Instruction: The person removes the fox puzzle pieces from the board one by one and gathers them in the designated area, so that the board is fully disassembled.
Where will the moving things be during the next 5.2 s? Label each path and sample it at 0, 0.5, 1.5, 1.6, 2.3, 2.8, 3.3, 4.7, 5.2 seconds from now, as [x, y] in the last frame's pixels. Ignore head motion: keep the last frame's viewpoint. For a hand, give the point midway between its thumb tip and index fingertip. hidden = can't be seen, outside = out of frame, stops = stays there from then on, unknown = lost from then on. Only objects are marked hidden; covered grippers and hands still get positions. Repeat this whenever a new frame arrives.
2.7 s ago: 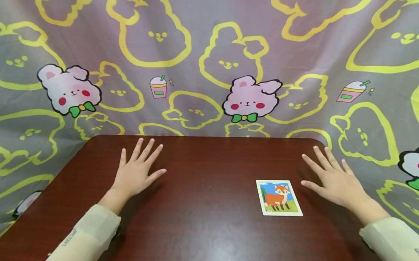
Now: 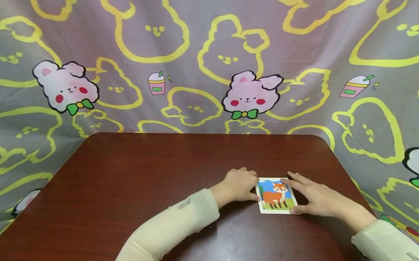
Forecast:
fox puzzle board: [278, 196] [265, 194] [239, 193] [237, 193] [223, 196] stops
sky and treetop corner puzzle piece: [265, 185] [265, 185] [265, 185] [265, 185] [265, 185] [265, 185] [265, 185] [210, 185] [209, 183]
left hand: [257, 195] [247, 193] [224, 190] [221, 190] [207, 192] [203, 190] [203, 198] stops
right hand: [284, 196] [273, 194] [247, 193] [245, 193] [231, 197] [226, 193] [215, 191] [213, 188] [213, 187]

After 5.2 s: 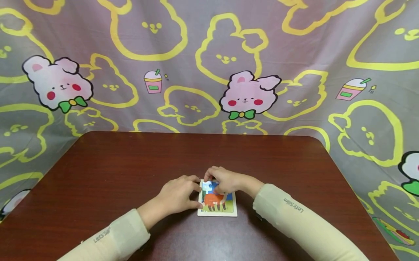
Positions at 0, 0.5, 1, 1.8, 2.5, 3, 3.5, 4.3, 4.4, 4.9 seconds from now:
sky and treetop corner puzzle piece: [208, 186] [207, 184] [208, 185] [225, 179] [242, 178] [244, 178] [244, 179] [243, 182] [243, 182] hidden
right hand: [210, 188] [206, 184] [206, 183] [222, 177] [239, 174] [243, 174] [243, 175] [230, 174] [227, 176] [215, 183]

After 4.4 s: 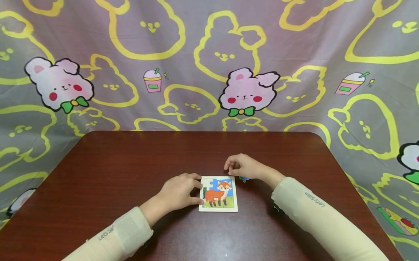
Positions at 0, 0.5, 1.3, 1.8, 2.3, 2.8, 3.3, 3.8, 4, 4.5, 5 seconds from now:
sky and fox ear puzzle piece: [217, 183] [217, 183] [216, 183] [216, 183] [216, 182] [216, 182] [217, 181] [220, 180] [224, 180] [231, 179] [241, 176]
right hand: [227, 172] [216, 180] [215, 184] [215, 185] [215, 185] [215, 184] [215, 183] [219, 180] [222, 181] [231, 179] [240, 175]

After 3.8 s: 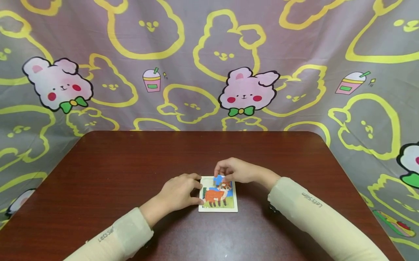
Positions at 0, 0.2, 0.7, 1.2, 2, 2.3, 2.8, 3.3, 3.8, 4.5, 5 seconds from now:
sky and fox ear puzzle piece: [219, 180] [223, 181] [230, 179] [241, 176] [254, 174] [255, 174] [257, 174] [258, 174] [258, 175] hidden hidden
right hand: [219, 180] [222, 181] [231, 179] [239, 175] [253, 173] [254, 173] [255, 174] [256, 174] [254, 172] [228, 182] [223, 189]

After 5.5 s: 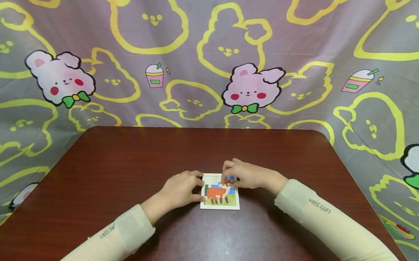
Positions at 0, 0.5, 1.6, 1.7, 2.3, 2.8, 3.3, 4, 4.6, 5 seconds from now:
fox face corner puzzle piece: [229, 181] [229, 180] [233, 186] [234, 185] [242, 182] [252, 179] [269, 174] [279, 174] stops
right hand: [226, 188] [226, 187] [227, 183] [228, 182] [237, 179] [248, 175] [263, 169] [273, 169] stops

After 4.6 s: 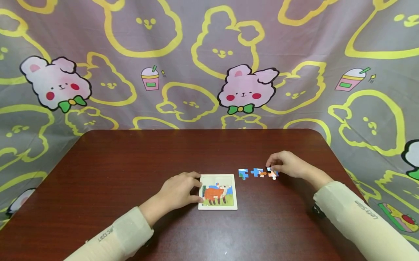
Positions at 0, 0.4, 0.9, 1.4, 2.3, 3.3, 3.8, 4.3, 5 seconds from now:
tree and fox back puzzle piece: [208, 191] [208, 191] [208, 191] [208, 191] [209, 190] [209, 190] [209, 190] [214, 188] [223, 186]
right hand: [269, 169] [268, 167] [248, 168] [221, 180] [212, 190] [210, 190] [210, 189] [214, 186] [225, 184]

